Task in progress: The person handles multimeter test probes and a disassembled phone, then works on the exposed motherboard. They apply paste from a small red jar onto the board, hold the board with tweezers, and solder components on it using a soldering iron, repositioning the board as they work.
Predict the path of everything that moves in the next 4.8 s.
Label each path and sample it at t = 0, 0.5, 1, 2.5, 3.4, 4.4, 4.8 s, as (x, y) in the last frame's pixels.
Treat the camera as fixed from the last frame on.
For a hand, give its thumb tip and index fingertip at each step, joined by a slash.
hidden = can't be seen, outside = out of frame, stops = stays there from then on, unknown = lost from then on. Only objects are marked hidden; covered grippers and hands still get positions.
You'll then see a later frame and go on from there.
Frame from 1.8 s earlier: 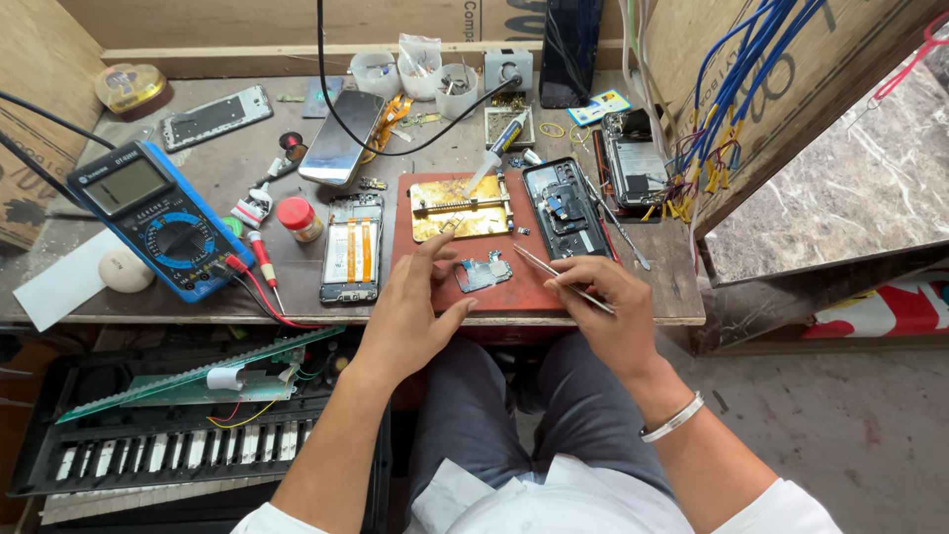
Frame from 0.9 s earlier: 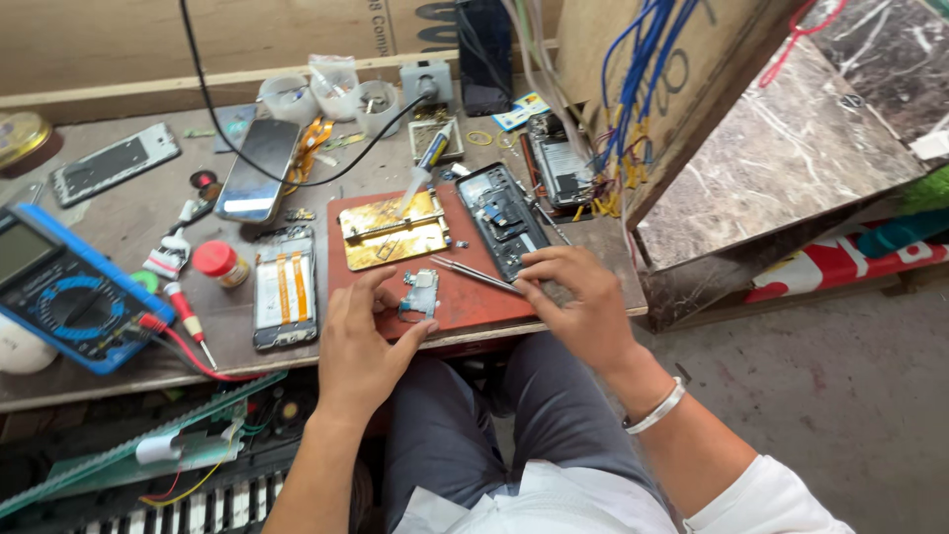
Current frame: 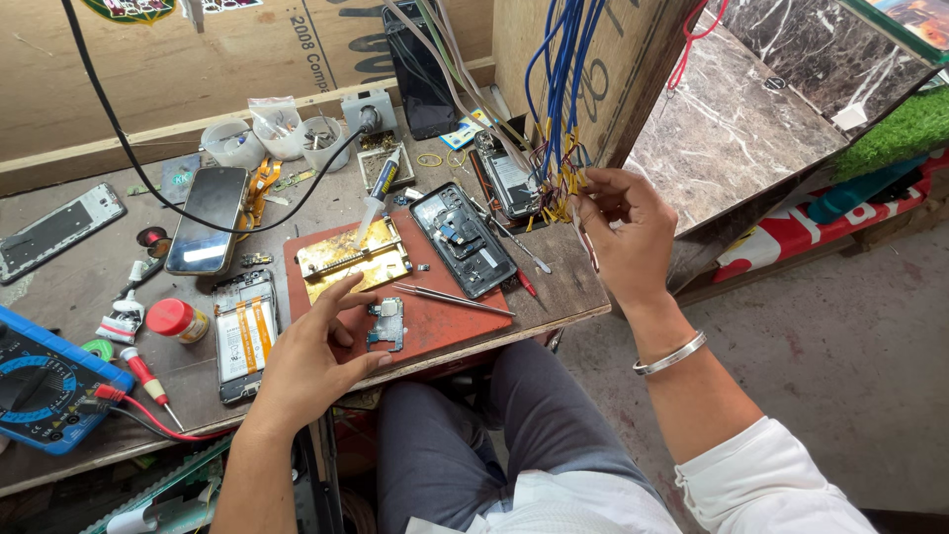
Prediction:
blue cable with yellow-tipped connectors: (572, 181) (570, 181) (584, 195) (598, 220) (620, 231) (611, 212) (609, 216)
right hand: (579, 197)/(590, 175) (571, 200)/(583, 179) (599, 200)/(612, 191) (619, 229)/(626, 215) (674, 235)/(674, 233) (658, 217)/(659, 207) (651, 225)/(676, 201)

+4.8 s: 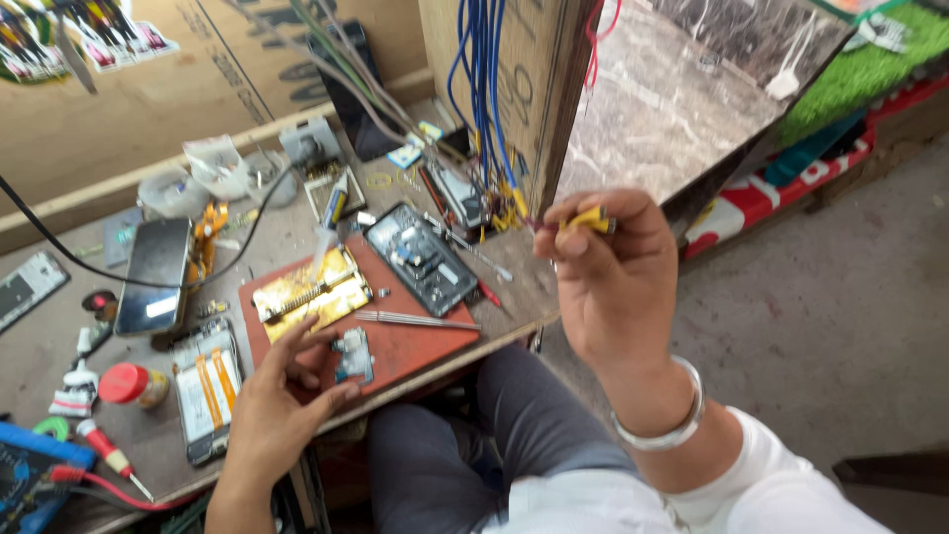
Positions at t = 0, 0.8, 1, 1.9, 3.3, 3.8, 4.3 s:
blue cable with yellow-tipped connectors: (546, 224) (491, 248) (455, 260) (427, 241) (490, 262) (485, 266) (484, 270)
left hand: (355, 392)/(311, 314) (376, 315)/(382, 289) (415, 238)/(461, 235) (426, 234)/(453, 231) (522, 268)/(493, 238) (526, 263)/(490, 235) (535, 259)/(492, 236)
right hand: (572, 236)/(593, 209) (548, 287)/(537, 256) (523, 327)/(510, 290) (467, 235)/(486, 203) (550, 295)/(568, 259) (551, 303)/(580, 247) (542, 306)/(577, 260)

